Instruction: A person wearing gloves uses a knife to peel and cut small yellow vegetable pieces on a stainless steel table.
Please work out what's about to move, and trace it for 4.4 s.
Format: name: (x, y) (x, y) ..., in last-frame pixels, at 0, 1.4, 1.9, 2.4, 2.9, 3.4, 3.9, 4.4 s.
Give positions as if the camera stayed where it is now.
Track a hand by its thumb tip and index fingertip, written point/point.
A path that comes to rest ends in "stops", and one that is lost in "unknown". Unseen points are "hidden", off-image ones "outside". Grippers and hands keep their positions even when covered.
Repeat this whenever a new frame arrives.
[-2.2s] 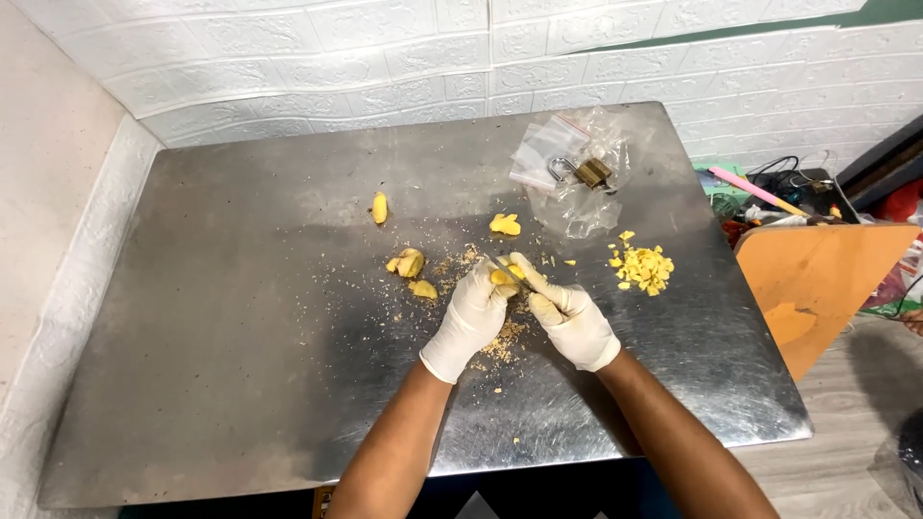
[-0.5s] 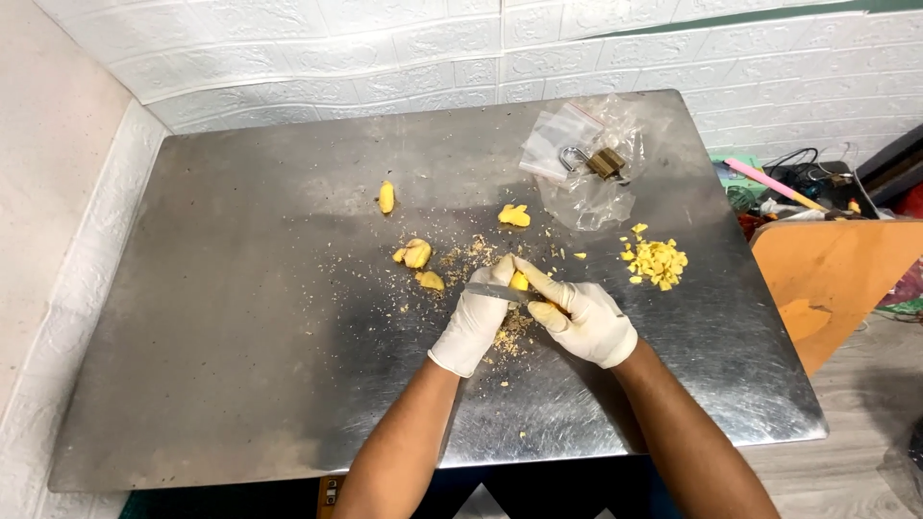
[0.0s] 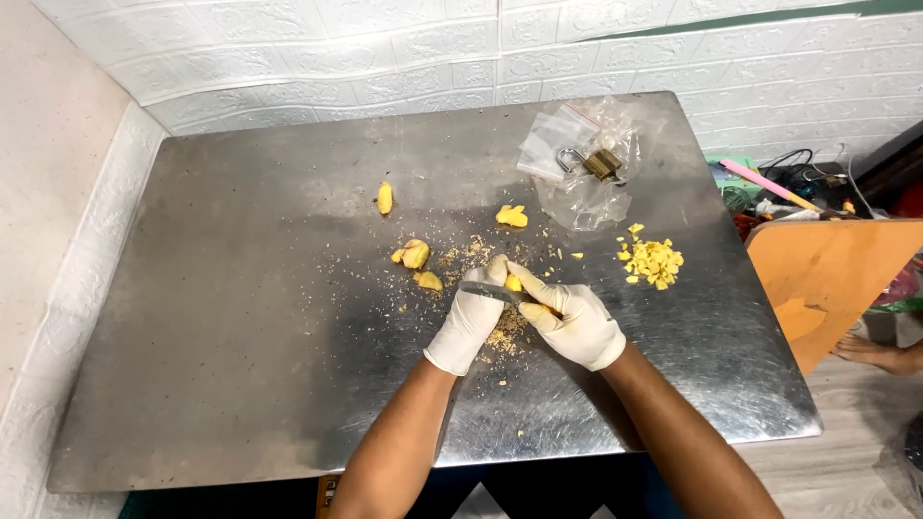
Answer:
small knife with orange handle: (508, 296) (514, 282) (523, 277) (529, 278) (609, 225) (627, 223) (626, 223) (633, 245)
peeled yellow ginger piece: (512, 284) (505, 276) (513, 270) (509, 270) (497, 267) (499, 269) (506, 268) (507, 269)
left hand: (503, 261)/(512, 290) (480, 262)/(495, 285) (492, 259)/(497, 284) (483, 256)/(496, 279) (474, 250)/(491, 273) (475, 249)/(493, 277) (489, 249)/(501, 272) (492, 250)/(503, 272)
right hand: (525, 305)/(514, 270) (515, 289)/(509, 260) (523, 287)/(516, 276) (536, 280)/(544, 319) (609, 241)/(599, 230) (641, 265)/(639, 228) (647, 267)/(646, 225) (627, 267)/(636, 231)

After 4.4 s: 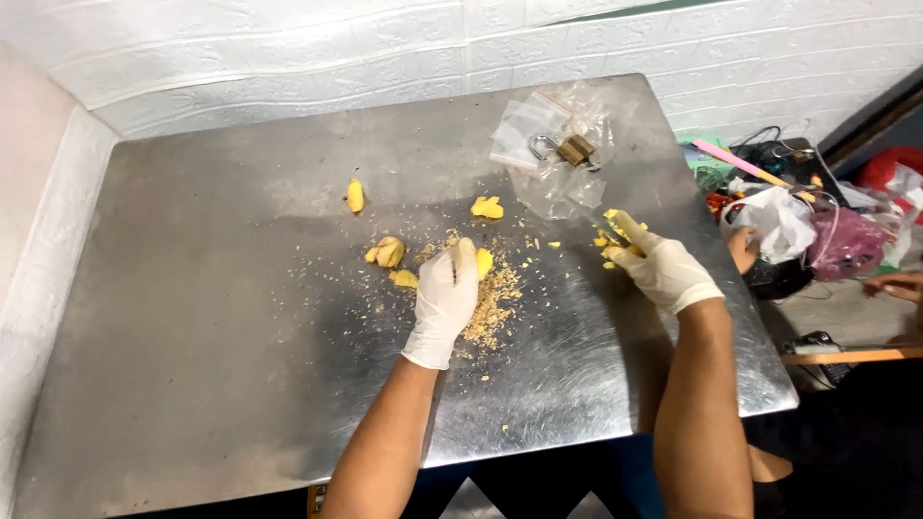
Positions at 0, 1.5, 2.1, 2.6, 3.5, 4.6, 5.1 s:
small knife with orange handle: (609, 231) (558, 238) (540, 241) (536, 241) (529, 246) (530, 247) (517, 260)
peeled yellow ginger piece: (483, 262) (463, 246) (462, 245) (464, 245) (462, 235) (473, 242) (486, 246)
left hand: (466, 243)/(479, 266) (470, 241)/(459, 238) (472, 250)/(461, 238) (477, 258)/(459, 228) (466, 246)/(451, 210) (468, 248)/(472, 237) (480, 254)/(479, 251)
right hand: (604, 253)/(611, 216) (563, 257)/(567, 215) (550, 261)/(555, 219) (547, 260)/(552, 219) (537, 264)/(544, 223) (543, 264)/(544, 220) (532, 278)/(531, 228)

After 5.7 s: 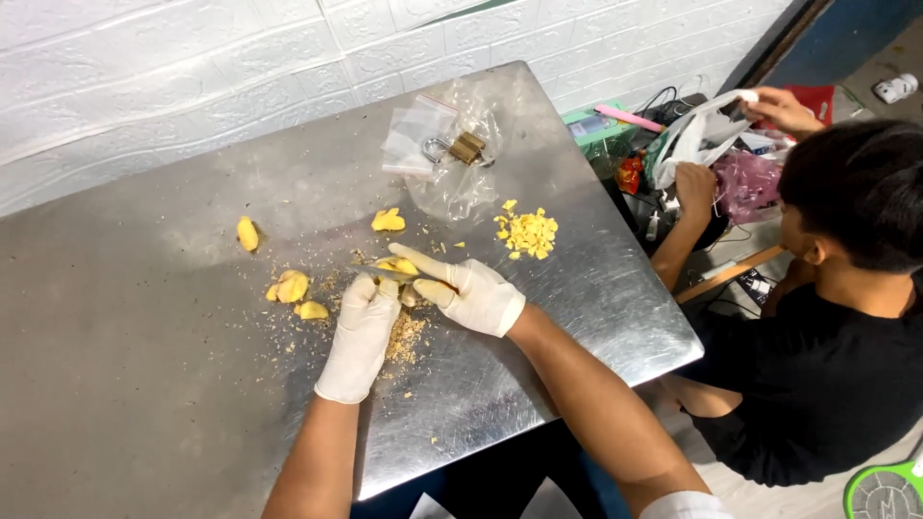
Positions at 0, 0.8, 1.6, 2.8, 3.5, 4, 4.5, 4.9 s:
small knife with orange handle: (402, 278) (407, 270) (404, 267) (410, 284) (421, 273) (416, 273) (415, 284) (421, 284)
peeled yellow ginger piece: (397, 268) (393, 272) (373, 271) (400, 272) (399, 275) (403, 272) (402, 288) (410, 294)
left hand: (392, 273)/(414, 280) (412, 276)/(407, 272) (389, 271)/(385, 266) (389, 286)/(405, 284) (418, 282)/(416, 273) (415, 285)/(411, 275) (383, 270)/(417, 311) (392, 283)/(427, 285)
right hand: (424, 287)/(401, 248) (421, 276)/(406, 245) (426, 277)/(411, 248) (418, 293)/(401, 260) (428, 277)/(412, 260) (421, 279)/(398, 245) (414, 290)/(390, 260) (431, 295)/(409, 274)

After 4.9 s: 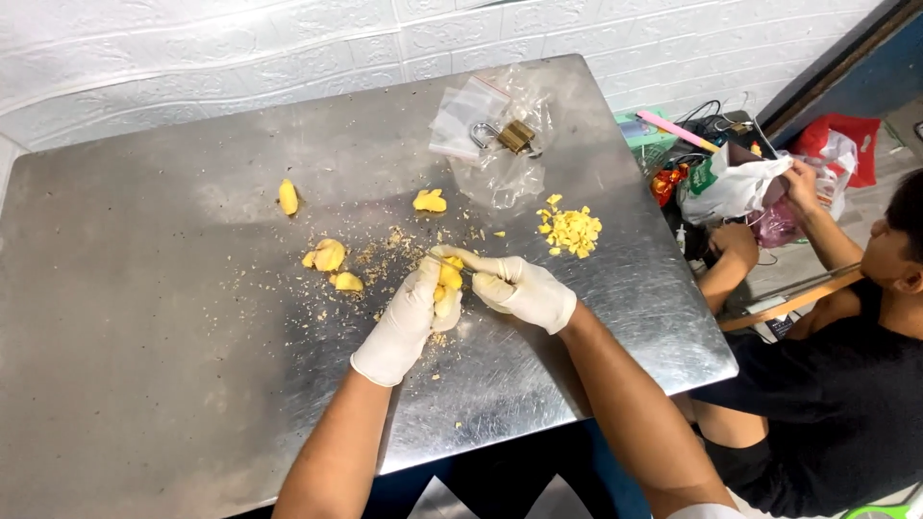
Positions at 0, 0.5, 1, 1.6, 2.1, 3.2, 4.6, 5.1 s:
small knife with orange handle: (464, 267) (455, 256) (453, 265) (435, 264) (438, 265) (437, 250) (439, 280) (432, 279)
peeled yellow ginger piece: (448, 275) (446, 268) (431, 261) (436, 258) (442, 257) (441, 254) (442, 269) (436, 268)
left hand: (432, 262)/(465, 268) (426, 246)/(464, 254) (404, 238)/(440, 262) (430, 259)/(415, 269) (436, 252)/(430, 265) (425, 248)/(442, 253) (431, 253)/(442, 267) (431, 254)/(435, 272)
right hand: (474, 279)/(452, 255) (474, 270)/(459, 246) (463, 272)/(450, 227) (449, 285)/(435, 229) (448, 284)/(438, 234) (450, 273)/(443, 232) (463, 293)/(443, 257) (464, 293)/(445, 258)

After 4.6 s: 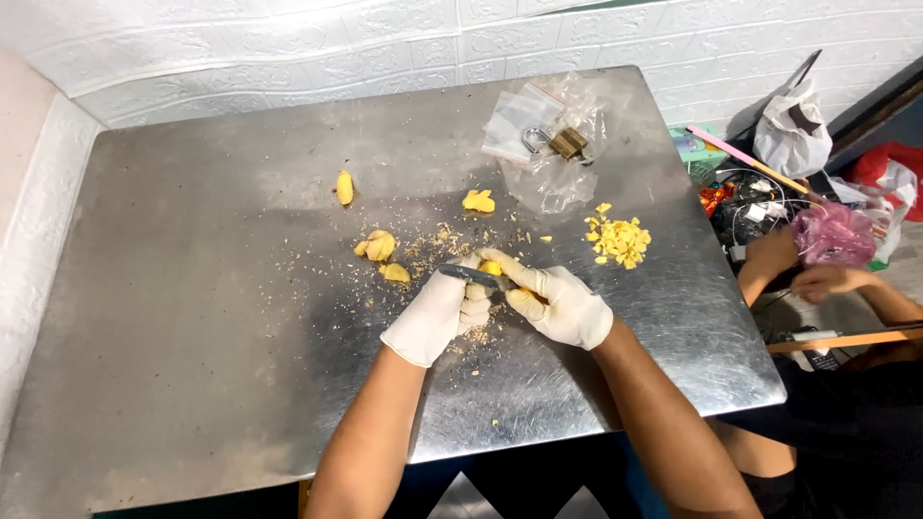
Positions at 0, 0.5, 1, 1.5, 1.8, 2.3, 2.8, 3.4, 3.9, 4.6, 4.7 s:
small knife with orange handle: (487, 280) (479, 278) (482, 259) (492, 252) (498, 260) (482, 255) (523, 240) (430, 334) (407, 375) (415, 359) (424, 346)
peeled yellow ginger piece: (490, 270) (485, 268) (489, 261) (492, 261) (489, 259) (488, 264) (477, 254) (314, 230) (273, 245) (300, 229) (307, 226)
small yellow ginger slice: hidden hidden hidden hidden hidden (495, 257) (478, 344) (478, 344) hidden hidden hidden
left hand: (481, 253)/(491, 268) (481, 254)/(483, 272) (481, 244)/(489, 273) (469, 247)/(484, 270) (464, 252)/(478, 264) (485, 261)/(484, 274) (465, 231)/(491, 260) (316, 233)/(327, 226) (273, 240)/(288, 228) (301, 228)/(316, 220) (309, 226)/(322, 220)
right hand: (510, 295)/(493, 258) (510, 295)/(493, 259) (499, 280)/(493, 242) (499, 271)/(497, 237) (498, 270)/(495, 239) (502, 275)/(497, 244) (524, 248)/(517, 220) (449, 353)/(431, 283) (437, 379)/(409, 319) (456, 367)/(413, 324) (460, 354)/(422, 305)

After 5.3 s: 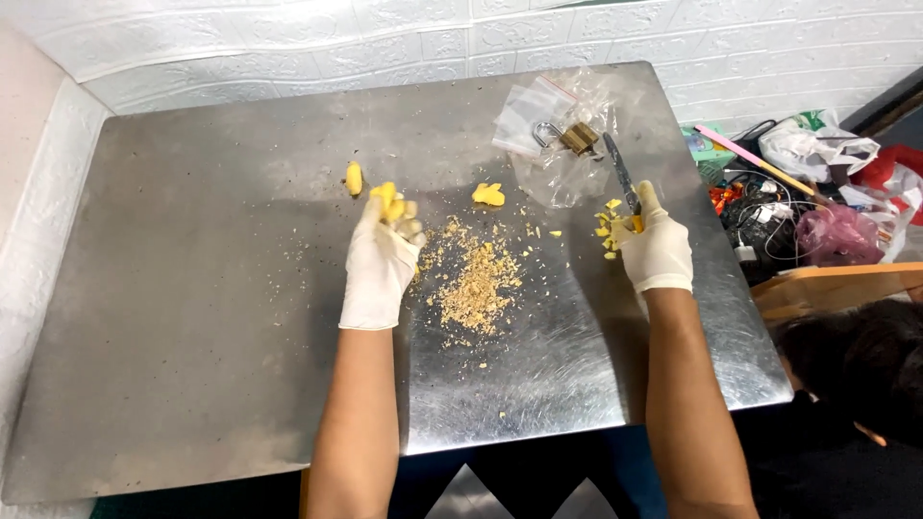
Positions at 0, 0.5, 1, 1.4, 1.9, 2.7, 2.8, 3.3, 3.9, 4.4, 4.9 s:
small knife with orange handle: (626, 183) (583, 187) (512, 242) (506, 258) (500, 256) (516, 241) (513, 238) (490, 255) (490, 261) (502, 255) (503, 242)
peeled yellow ginger piece: (388, 202) (449, 212) (482, 239) (497, 247) (493, 248) (488, 247) (480, 247) (492, 249) stops
left hand: (373, 191)/(394, 196) (446, 210)/(450, 205) (488, 247)/(486, 233) (502, 253)/(505, 236) (501, 258)/(496, 245) (473, 229)/(496, 233) (462, 224)/(488, 230) (477, 229)/(494, 254) (480, 232)/(494, 255) (471, 237)/(487, 248) (471, 243)/(482, 248)
right hand: (617, 227)/(642, 186) (588, 207)/(618, 158) (530, 264)/(525, 210) (524, 278)/(513, 232) (513, 272)/(502, 235) (532, 266)/(527, 212) (531, 259)/(527, 204) (517, 277)/(507, 230) (510, 278)/(500, 237) (506, 267)/(506, 229) (513, 271)/(494, 262)

